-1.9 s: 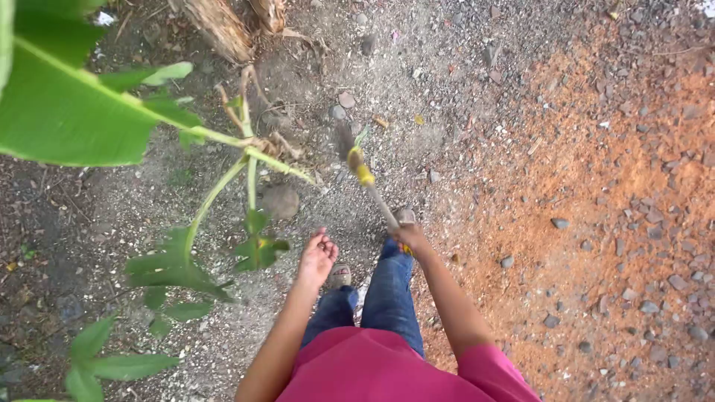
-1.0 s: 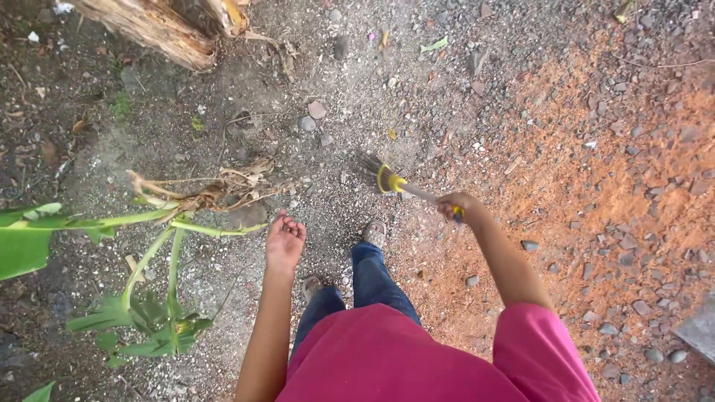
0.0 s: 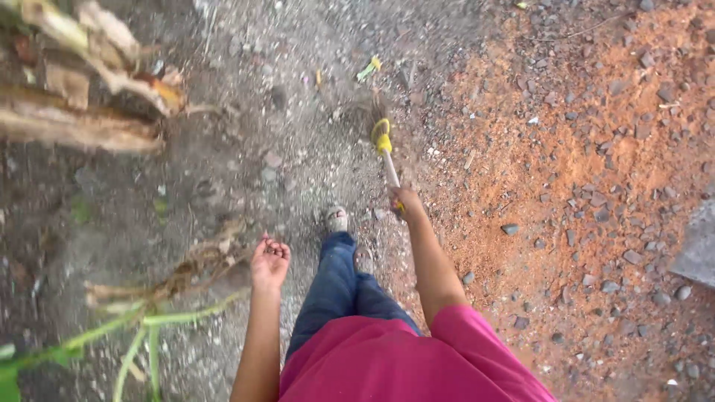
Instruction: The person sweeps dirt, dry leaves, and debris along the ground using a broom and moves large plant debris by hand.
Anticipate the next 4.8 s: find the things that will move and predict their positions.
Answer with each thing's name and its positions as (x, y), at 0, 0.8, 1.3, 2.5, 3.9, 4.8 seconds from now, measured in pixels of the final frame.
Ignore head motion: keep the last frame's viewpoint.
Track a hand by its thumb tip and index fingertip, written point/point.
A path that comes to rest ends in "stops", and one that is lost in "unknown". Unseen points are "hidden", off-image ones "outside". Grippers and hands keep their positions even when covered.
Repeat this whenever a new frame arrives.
broom with yellow collar: (383, 143) (441, 127) (547, 190) outside outside outside
left hand: (263, 238)/(264, 234) (351, 116)/(353, 113) (454, 104)/(456, 100) outside outside outside
right hand: (389, 191)/(391, 194) (428, 185)/(429, 180) (501, 199)/(500, 201) outside outside outside

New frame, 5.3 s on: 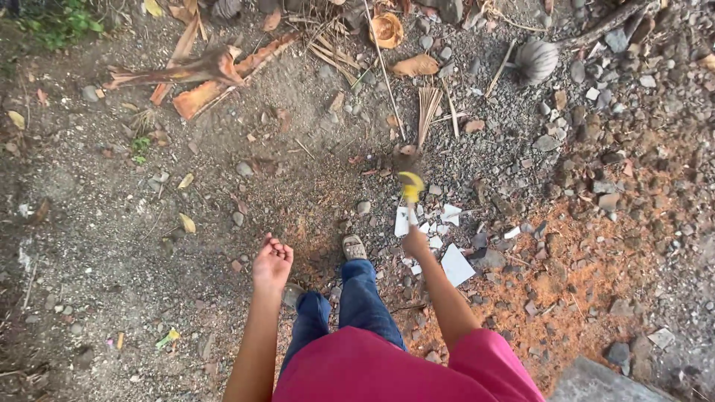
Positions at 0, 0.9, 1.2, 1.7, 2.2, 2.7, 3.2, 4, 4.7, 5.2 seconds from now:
broom with yellow collar: (411, 194) (378, 142) (444, 136) (364, 159) (313, 180) (449, 116) (452, 72) (501, 47) (515, 57) (483, 99)
broad brown dry leaf: (416, 67) (416, 67) (416, 67) (416, 67) (416, 67) (416, 67) (416, 67) (300, 154) (283, 170) (283, 170)
fan-shaped dry palm piece: (428, 109) (428, 109) (428, 109) (342, 99) (293, 118) (253, 126) stops
long thin stick: (384, 69) (384, 69) (384, 69) (296, 65) (307, 68) stops
narrow pale dry strip: (452, 114) (452, 114) (452, 114) (452, 114) (452, 114) (452, 114) (363, 121) (349, 135) stops
left hand: (270, 238)/(268, 234) (259, 216)/(256, 210) (273, 209)/(271, 204) (275, 201)/(272, 196) (237, 222)/(234, 219) (268, 176)/(265, 173) (344, 115)/(343, 110) (351, 99)/(350, 93) (365, 108)/(363, 104) (341, 140)/(338, 135)
right hand: (405, 235)/(410, 227) (422, 214)/(426, 197) (437, 188)/(446, 179) (410, 227)/(415, 208) (349, 224)/(352, 211) (438, 168)/(445, 166) (504, 130)/(501, 118) (533, 100)/(533, 94) (533, 111)/(539, 104) (532, 154)/(531, 145)

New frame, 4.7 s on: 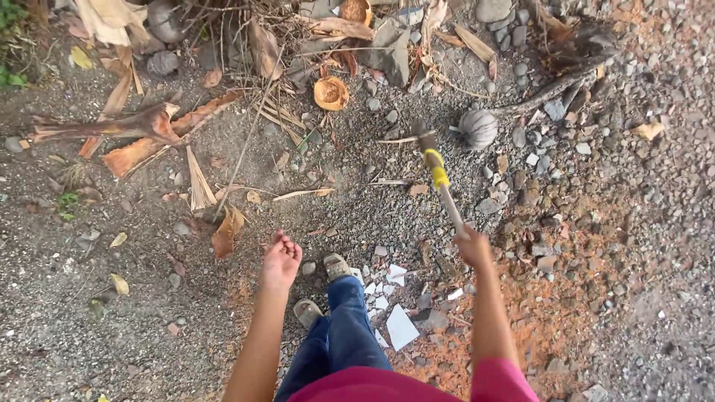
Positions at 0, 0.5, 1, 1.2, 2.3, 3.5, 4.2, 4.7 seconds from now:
broom with yellow collar: (440, 178) (408, 220) (353, 267) (361, 259) (259, 288) (200, 249) (119, 250) (126, 284)
broad brown dry leaf: (228, 231) (228, 231) (228, 231) (228, 231) (157, 291) (85, 299) stops
narrow pale dry strip: (302, 193) (302, 193) (302, 193) (302, 193) (181, 282) hidden hidden hidden
left hand: (282, 235)/(280, 232) (253, 272)/(249, 268) (220, 320)/(217, 317) (192, 357)/(187, 353) (169, 389)/(166, 388) outside outside outside
right hand: (455, 237)/(463, 226) (450, 286)/(452, 271) (406, 336)/(404, 319) (363, 306)/(368, 299) (323, 316)/(320, 293) (240, 263)/(244, 257) (152, 265)/(156, 268) (178, 289)/(178, 285)

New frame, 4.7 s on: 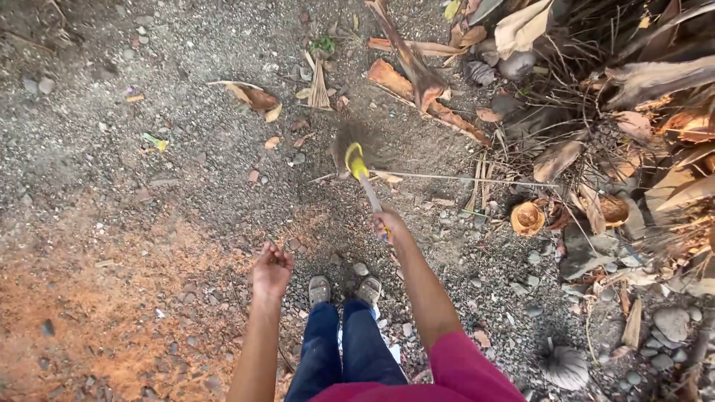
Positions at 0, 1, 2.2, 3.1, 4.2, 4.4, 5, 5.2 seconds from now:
broom with yellow collar: (359, 169) (329, 238) (268, 187) (310, 77) (233, 141) (257, 88) (190, 96) (216, 28)
fan-shaped dry palm piece: (318, 85) (318, 85) (318, 85) (305, 54) hidden hidden outside outside
left hand: (266, 246)/(271, 245) (213, 272)/(214, 266) (196, 270)/(194, 267) (251, 195)/(251, 191) (173, 139)/(171, 133) (156, 148)/(155, 143) (131, 116)/(131, 112) (113, 103)/(112, 98)
right hand: (373, 213)/(373, 209) (345, 292)/(352, 278) (302, 256)/(302, 254) (361, 135)/(360, 129) (283, 134)/(287, 137) (301, 86)/(303, 89) (238, 87)/(243, 92) (256, 27)/(260, 35)

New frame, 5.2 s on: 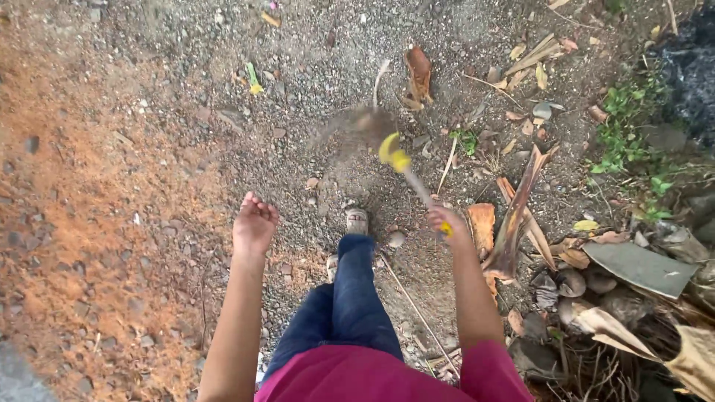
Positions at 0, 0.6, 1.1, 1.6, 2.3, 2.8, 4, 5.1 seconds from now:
broom with yellow collar: (400, 161) (275, 167) (372, 73) (142, 83) outside outside (338, 11) (436, 78)
green and yellow leaf scrap: (252, 78) (252, 78) (252, 78) (252, 78) outside hidden (516, 79) (516, 79)
left hand: (248, 198)/(252, 192) (229, 190)/(232, 187) (147, 178)/(150, 181) (35, 111)/(37, 110) (30, 16)/(28, 13) outside outside outside
right hand: (432, 206)/(429, 209) (316, 208)/(318, 208) (352, 147)/(362, 147) (190, 116)/(191, 118) (193, 42)/(196, 44) (313, 17)/(320, 18) (363, 56)/(358, 58) (353, 130)/(373, 137)

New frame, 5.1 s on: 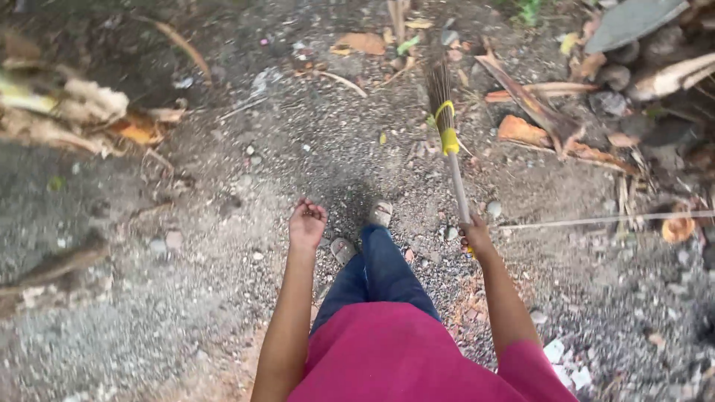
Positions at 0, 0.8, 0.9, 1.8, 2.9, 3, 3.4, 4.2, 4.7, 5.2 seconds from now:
broom with yellow collar: (449, 142) (492, 48) (507, 60) (444, 73) outside (447, 31) outside outside outside outside
broad brown dry leaf: (360, 44) (360, 44) (360, 44) (360, 44) (360, 44) (360, 44) (360, 44) outside hidden hidden
left hand: (305, 201)/(302, 196) (408, 72)/(405, 66) (415, 66)/(413, 59) (379, 47)/(378, 40) (418, 37)/(421, 34) (421, 42)/(424, 39) (413, 41)/(415, 39) (388, 13)/(385, 11) outside outside
right hand: (458, 224)/(466, 209) (477, 110)/(478, 107) (481, 115)/(485, 113) (424, 100)/(425, 109) (517, 21)/(512, 27) (498, 38)/(493, 49) outside outside outside outside

